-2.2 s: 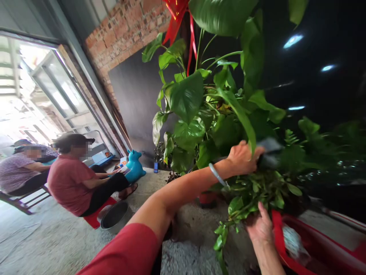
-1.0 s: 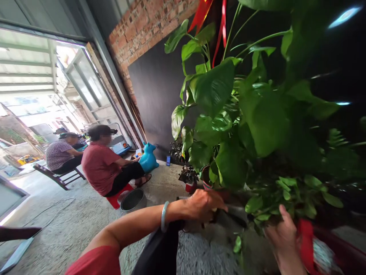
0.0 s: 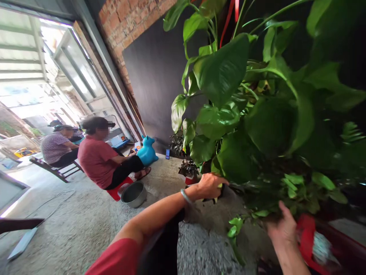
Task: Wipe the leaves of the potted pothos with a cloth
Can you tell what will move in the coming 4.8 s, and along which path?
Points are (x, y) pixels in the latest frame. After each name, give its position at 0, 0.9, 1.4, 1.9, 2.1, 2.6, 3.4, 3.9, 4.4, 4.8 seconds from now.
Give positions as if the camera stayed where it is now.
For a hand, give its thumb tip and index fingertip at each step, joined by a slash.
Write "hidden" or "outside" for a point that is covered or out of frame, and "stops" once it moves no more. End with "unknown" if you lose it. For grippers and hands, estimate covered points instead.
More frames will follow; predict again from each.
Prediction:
gray and yellow cloth: (226, 195) (209, 195) (218, 198) (245, 122) (215, 176) (207, 204) (218, 191) (211, 199) (199, 196) (201, 191)
left hand: (218, 187)/(229, 183) (202, 206)/(203, 191) (217, 242)/(201, 211) (196, 191)/(197, 185) (193, 185)/(194, 182) (207, 182)/(208, 182) (205, 175)/(209, 168) (195, 170)/(201, 166) (194, 169)/(204, 169) (195, 168)/(205, 171)
right hand: (277, 201)/(272, 195) (241, 231)/(244, 225) (208, 222)/(228, 216) (228, 142)/(259, 140) (206, 165)/(225, 166) (203, 197)/(219, 205) (217, 184)/(228, 192) (207, 186)/(220, 193) (196, 187)/(209, 191) (197, 181)/(209, 184)

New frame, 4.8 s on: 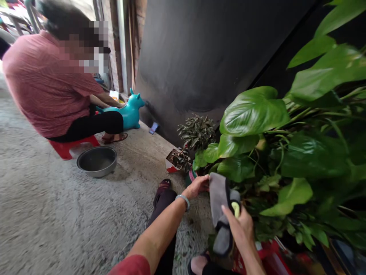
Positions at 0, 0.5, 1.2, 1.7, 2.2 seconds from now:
gray and yellow cloth: (223, 212) (251, 193) (223, 192) (252, 178) (294, 157)
left hand: (209, 174)/(213, 179) (208, 174)/(215, 179) (201, 169)/(213, 179) (203, 171)/(212, 181) (205, 174)/(213, 181)
right hand: (224, 201)/(230, 205) (252, 196)/(263, 203) (224, 181)/(231, 184) unknown

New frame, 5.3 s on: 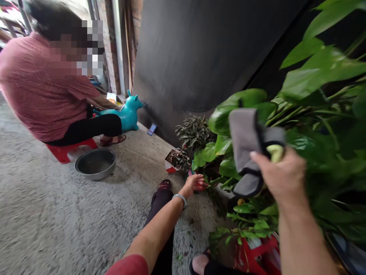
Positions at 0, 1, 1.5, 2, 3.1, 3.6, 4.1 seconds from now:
gray and yellow cloth: (253, 149) (270, 220) (292, 229) (323, 242) (266, 261) (258, 258) (246, 232)
left hand: (201, 175)/(203, 177) (204, 179)/(205, 180) (204, 182)/(206, 184) (267, 210)/(259, 190) (263, 196)/(259, 196) (243, 202)/(241, 199) (192, 207)/(193, 203)
right hand: (253, 159)/(262, 162) (273, 214)/(284, 222) unknown

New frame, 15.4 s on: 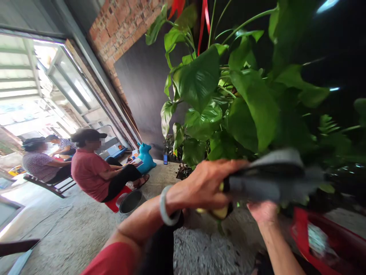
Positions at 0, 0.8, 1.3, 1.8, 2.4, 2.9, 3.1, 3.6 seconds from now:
gray and yellow cloth: (266, 183) (237, 198) (231, 214) (217, 227) (187, 182) (187, 213) (195, 180) (198, 204)
left hand: (235, 192)/(252, 167) (228, 198)/(239, 184) (230, 219)/(239, 204) (214, 230)/(225, 214) (181, 185)/(186, 170) (182, 214)/(194, 203) (188, 187)/(194, 172) (195, 206)/(197, 190)

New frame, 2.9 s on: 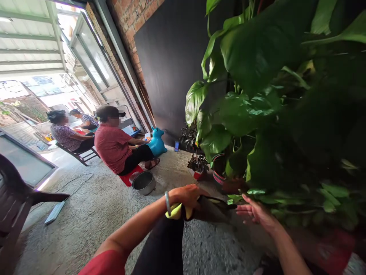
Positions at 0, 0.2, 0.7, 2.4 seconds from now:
gray and yellow cloth: (205, 208) (219, 177) (217, 201) (211, 184)
left hand: (200, 208)/(212, 199) (211, 183)/(219, 167) (213, 202)/(216, 186) unknown
right hand: (243, 196)/(240, 196) (241, 196)/(240, 199) (229, 212)/(227, 205) (203, 178)/(212, 173)

